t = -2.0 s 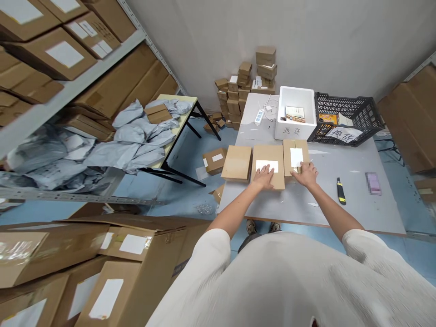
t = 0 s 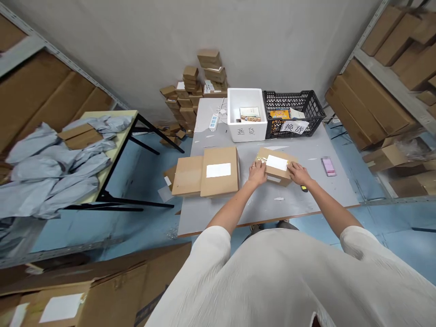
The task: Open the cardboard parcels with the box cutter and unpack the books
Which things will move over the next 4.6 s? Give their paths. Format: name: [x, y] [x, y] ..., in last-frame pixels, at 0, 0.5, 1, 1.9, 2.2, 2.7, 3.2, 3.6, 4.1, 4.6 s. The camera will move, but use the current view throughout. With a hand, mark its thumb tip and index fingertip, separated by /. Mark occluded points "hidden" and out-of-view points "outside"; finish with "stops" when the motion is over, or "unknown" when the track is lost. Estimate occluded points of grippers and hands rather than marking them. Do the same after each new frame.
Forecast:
small taped cardboard parcel: [275, 167] [283, 166] [282, 167] [279, 171] stops
left hand: [267, 175]/[266, 164] [273, 176]/[272, 171] unknown
right hand: [290, 174]/[287, 166] [295, 169]/[291, 163] [292, 163]/[293, 151] [294, 167]/[295, 163] [294, 171]/[294, 161] [294, 164]/[296, 152] [296, 160]/[296, 157] [295, 168]/[293, 164] stops

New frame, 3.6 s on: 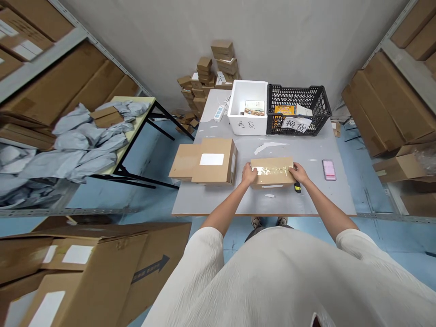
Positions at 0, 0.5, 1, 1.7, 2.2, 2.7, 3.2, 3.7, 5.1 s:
small taped cardboard parcel: [272, 171] [273, 171] [272, 170] [272, 161] [278, 159] [279, 159] [265, 157] [266, 160] [271, 167]
left hand: [255, 169]/[251, 163] [255, 170]/[253, 163] [257, 169]/[255, 160] [281, 158]/[281, 148] [268, 159]/[268, 149] [277, 163]/[281, 156] [276, 158]/[275, 149] [256, 158]/[254, 149] [259, 172]/[258, 165]
right hand: [290, 168]/[290, 164] [289, 169]/[290, 162] [289, 169]/[288, 161] [288, 159]/[285, 149] [289, 160]/[290, 154] [292, 159]/[294, 151] [284, 155]/[281, 152] [284, 165]/[286, 164] [297, 185]/[299, 182]

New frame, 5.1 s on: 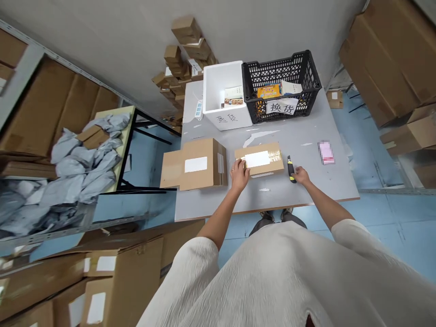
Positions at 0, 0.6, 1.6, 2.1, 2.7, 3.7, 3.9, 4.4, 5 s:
black and yellow box cutter: [291, 169] [292, 167] [243, 161] [234, 169] [233, 167] [269, 160] [284, 157] [294, 158] [292, 156]
left hand: [247, 169]/[246, 161] [248, 168]/[246, 161] [249, 172]/[251, 165] [250, 175]/[252, 168] [249, 174]/[251, 167] [248, 174]/[250, 166] [247, 174]/[250, 166] [255, 172]/[258, 165] [274, 175]/[272, 160]
right hand: [292, 174]/[295, 170] [292, 176]/[296, 170] [265, 158]/[265, 157] [256, 162]/[256, 160] [255, 161]/[257, 160] [287, 155]/[287, 155] [296, 154]/[296, 154] [302, 155]/[301, 155] [300, 156]/[299, 156]

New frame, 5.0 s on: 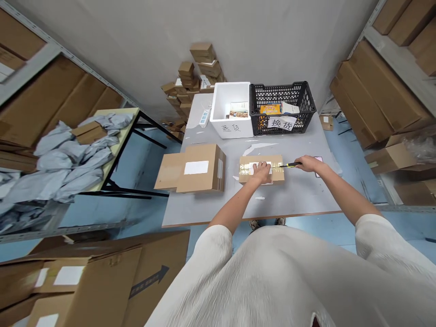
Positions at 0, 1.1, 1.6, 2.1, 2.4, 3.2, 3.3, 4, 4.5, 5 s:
black and yellow box cutter: [292, 164] [296, 174] [300, 176] [296, 169] [295, 171] [301, 163] [301, 164] [268, 158] [276, 168] [276, 157]
left hand: [272, 184]/[271, 170] [270, 183]/[272, 170] [271, 183]/[272, 170] [270, 168]/[272, 159] [269, 168]/[271, 156] [269, 168]/[269, 158] [269, 167]/[269, 158] [262, 183]/[259, 169] [250, 171]/[253, 166] [274, 175]/[262, 162]
right hand: [297, 167]/[296, 167] [292, 175]/[296, 177] [295, 176]/[299, 179] [296, 171]/[294, 171] [297, 175]/[293, 168] [301, 169]/[299, 162] [302, 168]/[301, 161] [271, 162]/[271, 159] [278, 173]/[279, 168] [275, 161]/[277, 160]

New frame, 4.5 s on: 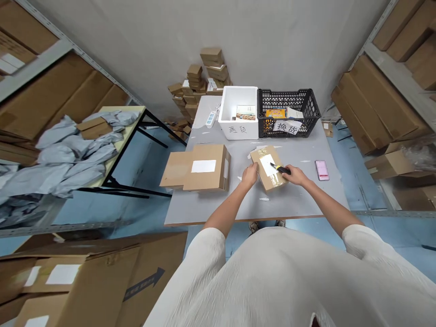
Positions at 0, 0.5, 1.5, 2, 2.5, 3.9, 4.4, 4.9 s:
small taped cardboard parcel: [268, 168] [269, 169] [261, 172] stops
black and yellow box cutter: [281, 169] [281, 158] [284, 170] [293, 170] [289, 169] [295, 175] [293, 175] [298, 169]
left hand: [256, 172]/[258, 167] [279, 176]/[267, 164] [264, 186]/[270, 171] [271, 188]/[274, 174] [270, 187]/[274, 174] [271, 172]/[272, 160] stops
right hand: [283, 174]/[284, 169] [281, 162]/[282, 161] [283, 172]/[285, 174] [294, 173]/[295, 174] [293, 169]/[290, 169] [296, 179]/[291, 174] [293, 179]/[289, 173] [300, 175]/[299, 169]

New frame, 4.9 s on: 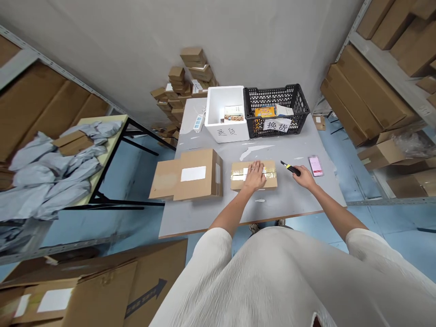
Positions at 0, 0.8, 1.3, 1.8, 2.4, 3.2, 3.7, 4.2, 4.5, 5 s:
small taped cardboard parcel: [254, 175] [254, 177] [255, 171] [255, 167] [259, 178] [258, 170] [259, 175] [258, 170] [257, 166] [257, 166]
black and yellow box cutter: [291, 168] [292, 175] [292, 177] [293, 185] [293, 185] [293, 185] [293, 185] [293, 185] [293, 185] [292, 179]
left hand: [263, 175]/[264, 164] [252, 190]/[248, 172] [253, 180]/[249, 166] [252, 171]/[242, 161] [250, 168]/[242, 165] [245, 177]/[241, 174] [246, 178]/[239, 176] [241, 173]/[235, 165] [247, 175]/[239, 163] [248, 173]/[239, 161]
right hand: [294, 173]/[292, 167] [292, 181]/[294, 178] [291, 181]/[293, 176] [269, 169]/[269, 158] [271, 164]/[274, 158] [277, 170]/[277, 169] [278, 168]/[279, 172] [277, 161]/[278, 157] [277, 162]/[276, 158] [292, 185]/[295, 181]

